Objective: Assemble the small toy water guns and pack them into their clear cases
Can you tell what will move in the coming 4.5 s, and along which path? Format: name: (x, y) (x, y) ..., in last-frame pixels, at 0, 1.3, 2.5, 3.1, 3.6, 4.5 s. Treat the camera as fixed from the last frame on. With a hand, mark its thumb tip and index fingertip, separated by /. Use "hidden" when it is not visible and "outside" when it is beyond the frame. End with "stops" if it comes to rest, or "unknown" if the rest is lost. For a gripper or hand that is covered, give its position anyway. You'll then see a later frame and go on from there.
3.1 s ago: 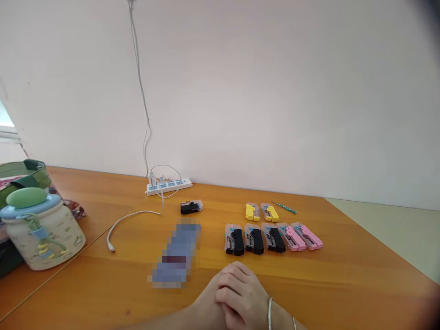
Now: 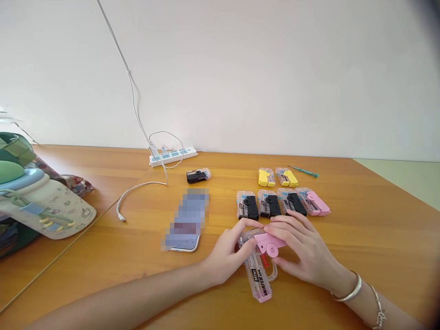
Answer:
clear water gun body with pink tip: (256, 271) (267, 276) (265, 272) (264, 266) (265, 272) (269, 283)
pink water gun grip: (270, 243) (278, 250) (274, 241) (276, 242) (285, 225) (272, 247)
left hand: (258, 238)/(263, 231) (268, 253)/(261, 240) (266, 252)/(257, 236) (265, 255)/(261, 240) (264, 259)/(265, 242) (265, 249)/(266, 239)
right hand: (272, 253)/(264, 232) (277, 267)/(270, 245) (273, 246)/(263, 233) (272, 248)/(268, 234) (278, 229)/(277, 220) (274, 244)/(262, 236)

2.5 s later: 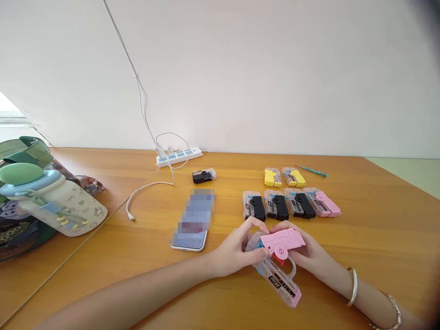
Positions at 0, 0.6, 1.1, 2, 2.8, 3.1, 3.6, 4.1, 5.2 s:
clear water gun body with pink tip: (275, 274) (273, 267) (275, 273) (281, 282) stops
pink water gun grip: (283, 242) (285, 243) (293, 226) (281, 248) (268, 247) (265, 246) (263, 242) (256, 241) (264, 236)
left hand: (275, 253)/(265, 237) (274, 256)/(269, 241) (273, 260)/(273, 243) (273, 251)/(274, 239) (265, 238)/(269, 240) (272, 253)/(273, 247) (268, 250)/(268, 252) (265, 239)/(258, 254) (258, 243)/(276, 247)
right hand: (281, 247)/(270, 234) (280, 249)/(276, 235) (287, 230)/(285, 221) (283, 245)/(270, 237) (282, 246)/(266, 237) (280, 247)/(272, 241) (277, 246)/(276, 247) (270, 241)/(266, 237) (285, 244)/(271, 236)

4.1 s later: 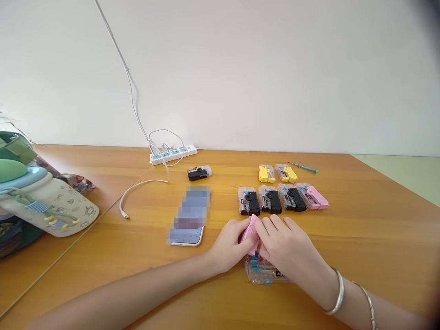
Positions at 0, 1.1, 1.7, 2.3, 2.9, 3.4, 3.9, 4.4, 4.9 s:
pink water gun grip: (251, 234) (259, 229) (261, 223) (256, 224) (255, 222) (254, 220) (255, 220) (256, 221) (254, 218)
left hand: (259, 231)/(253, 246) (253, 235)/(270, 239) (264, 235)/(268, 247) (259, 226)/(259, 248) (258, 227)/(250, 250) (254, 221)/(252, 248) (259, 232)/(265, 248) (261, 233)/(267, 248) (261, 225)/(265, 241)
right hand: (264, 233)/(260, 229) (278, 234)/(265, 228) (273, 237)/(266, 236) (265, 231)/(263, 235) (259, 235)/(259, 232) (264, 224)/(263, 229) (282, 227)/(283, 230) (269, 220)/(269, 222) (268, 219)/(267, 226)

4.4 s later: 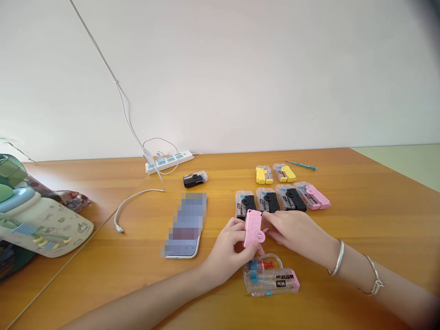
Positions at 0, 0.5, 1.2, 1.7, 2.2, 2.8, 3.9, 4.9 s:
pink water gun grip: (253, 228) (250, 225) (246, 224) (246, 224) (247, 225) (255, 230) (252, 238) (258, 230)
small pink round cap: (260, 229) (257, 232) (252, 228) (251, 232) (251, 233) (263, 241) (263, 247) (268, 226)
left hand: (259, 242)/(265, 258) (257, 233)/(264, 250) (252, 228)/(258, 246) (253, 232)/(254, 250) (252, 233)/(250, 252) (263, 246)/(267, 249) (263, 249)/(270, 247) (262, 248)/(267, 250)
right hand: (268, 225)/(268, 227) (264, 226)/(264, 234) (260, 230)/(258, 234) (251, 231)/(253, 240) (251, 231)/(255, 240) (283, 235)/(282, 240) (263, 232)/(259, 235) (258, 236)/(253, 228)

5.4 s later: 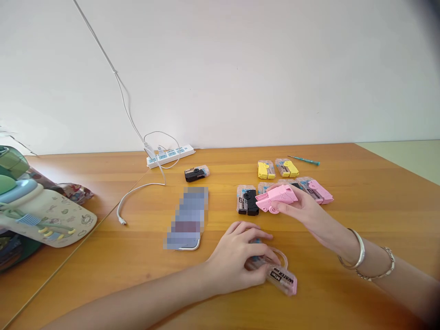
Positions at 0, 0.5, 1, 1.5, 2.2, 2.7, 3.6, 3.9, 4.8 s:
clear water gun body with pink tip: (274, 271) (259, 268) (255, 241) (235, 217) (242, 222) (243, 226) (244, 231) (244, 232) (257, 227)
pink water gun grip: (277, 198) (274, 202) (270, 202) (263, 213) (261, 234) (262, 237) (267, 236) (265, 236) (270, 230)
small pink round cap: (274, 210) (268, 209) (266, 209) (258, 214) (253, 234) (255, 237) (259, 237) (258, 237) (264, 227)
left hand: (265, 266)/(278, 265) (262, 253)/(270, 240) (260, 237)/(260, 217) (237, 207)/(241, 210) (245, 215)/(243, 217) (247, 218)/(243, 203) (250, 224)/(247, 211) (250, 223)/(249, 212) (256, 235)/(250, 204)
right hand: (271, 201)/(268, 193) (267, 204)/(269, 195) (268, 202)/(267, 191) (261, 211)/(266, 208) (257, 228)/(259, 214) (256, 228)/(257, 210) (257, 224)/(254, 216) (256, 223)/(253, 218) (266, 212)/(260, 207)

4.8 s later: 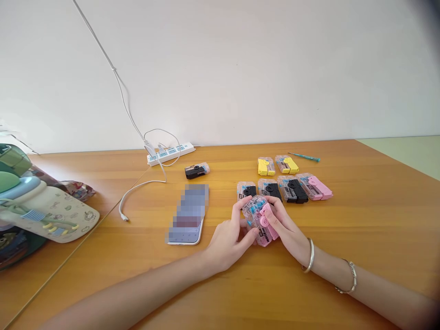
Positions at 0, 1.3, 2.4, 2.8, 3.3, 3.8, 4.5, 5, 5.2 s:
clear water gun body with pink tip: (256, 221) (341, 188) stops
pink water gun grip: (269, 222) (358, 187) (356, 186) stops
pink and clear water gun: (316, 187) (316, 187) (321, 185) (279, 228) (258, 232) (259, 233) (260, 227) (261, 222) (261, 220)
left hand: (256, 229)/(249, 200) (254, 239)/(266, 249) (260, 252)/(264, 249) (259, 229)/(262, 217) (259, 232)/(258, 214) (259, 235)/(259, 218) (262, 228)/(262, 212) (262, 224)/(259, 206) (261, 224)/(258, 205)
right hand: (266, 207)/(260, 202) (332, 177)/(332, 176) (323, 197)/(314, 181) (278, 252)/(263, 211) (271, 229)/(252, 214) (274, 219)/(256, 210) (274, 211)/(258, 208) (275, 209)/(262, 204) (275, 208)/(266, 201)

